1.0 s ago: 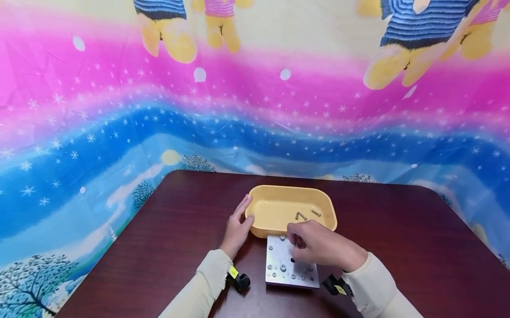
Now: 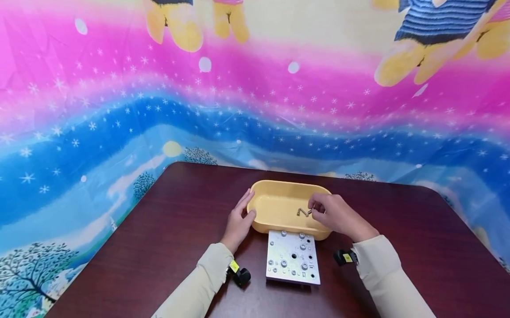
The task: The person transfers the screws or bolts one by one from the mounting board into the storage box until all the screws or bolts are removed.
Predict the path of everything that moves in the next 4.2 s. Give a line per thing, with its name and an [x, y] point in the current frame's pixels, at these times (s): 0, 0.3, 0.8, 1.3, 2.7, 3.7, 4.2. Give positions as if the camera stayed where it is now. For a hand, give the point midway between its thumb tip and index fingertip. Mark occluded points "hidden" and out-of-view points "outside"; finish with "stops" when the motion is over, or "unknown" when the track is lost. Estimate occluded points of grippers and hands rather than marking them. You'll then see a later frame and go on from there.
right hand: [316, 212] [314, 208] [311, 212] [311, 213] [311, 211] [297, 230] [298, 262]

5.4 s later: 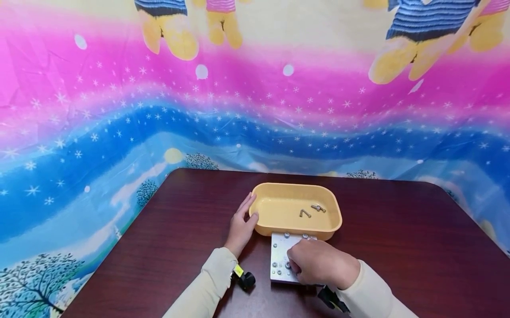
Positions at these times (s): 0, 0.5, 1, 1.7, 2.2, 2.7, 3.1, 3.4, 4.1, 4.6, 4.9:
slim silver screw: hidden hidden hidden hidden [297, 264] [303, 245] [309, 232] [314, 222] [314, 208] hidden hidden
right hand: [306, 276] [307, 275] [301, 276] [297, 270] [299, 264] [310, 243] [315, 230] [320, 222] [321, 215] [316, 213] [315, 212]

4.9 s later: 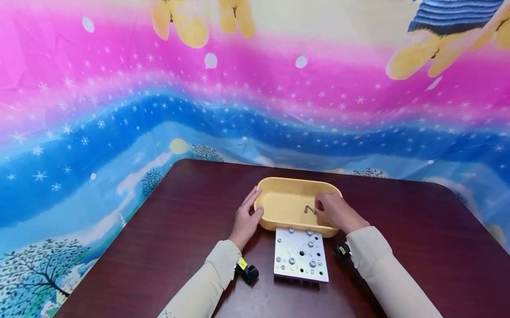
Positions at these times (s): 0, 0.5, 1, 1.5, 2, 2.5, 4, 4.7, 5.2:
right hand: [321, 210] [320, 212] [319, 212] [321, 211] [321, 206] [312, 215] [290, 270] stops

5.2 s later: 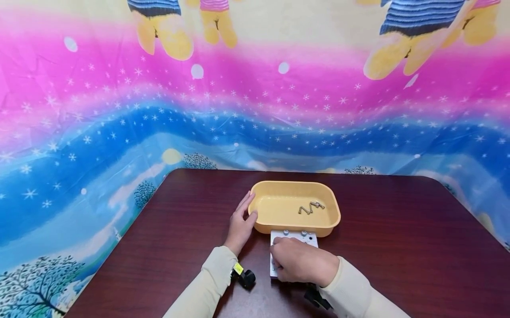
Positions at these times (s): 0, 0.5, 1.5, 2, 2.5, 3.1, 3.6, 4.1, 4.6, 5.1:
small silver screw: hidden hidden hidden hidden hidden [283, 250] [289, 228] [295, 216] stops
right hand: [285, 270] [287, 271] [284, 272] [280, 267] [280, 266] [288, 251] [296, 228] [299, 214] stops

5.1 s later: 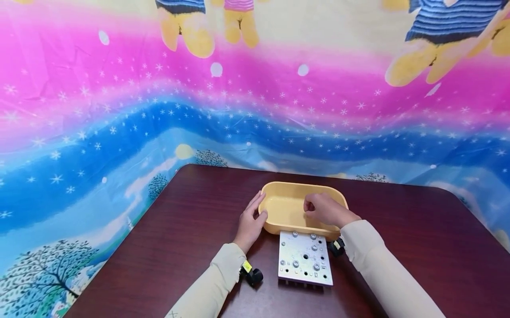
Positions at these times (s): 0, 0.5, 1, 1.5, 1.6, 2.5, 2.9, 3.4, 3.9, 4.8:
right hand: [309, 214] [309, 217] [309, 217] [310, 218] [310, 218] [315, 218] [308, 234] [299, 248] [287, 264] [290, 266]

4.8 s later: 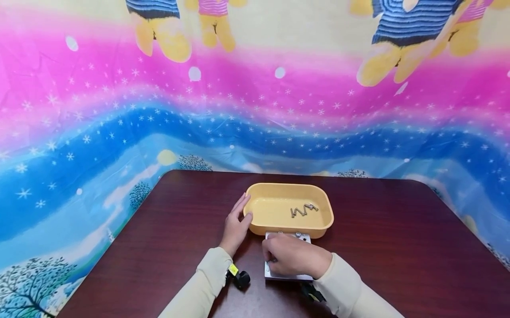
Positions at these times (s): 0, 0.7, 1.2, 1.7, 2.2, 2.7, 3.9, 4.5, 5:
small silver screw: [269, 261] hidden hidden hidden hidden hidden [269, 256] [271, 248] [288, 222]
right hand: [274, 264] [277, 264] [277, 263] [278, 264] [276, 266] [274, 264] [274, 258] [277, 244] [293, 222]

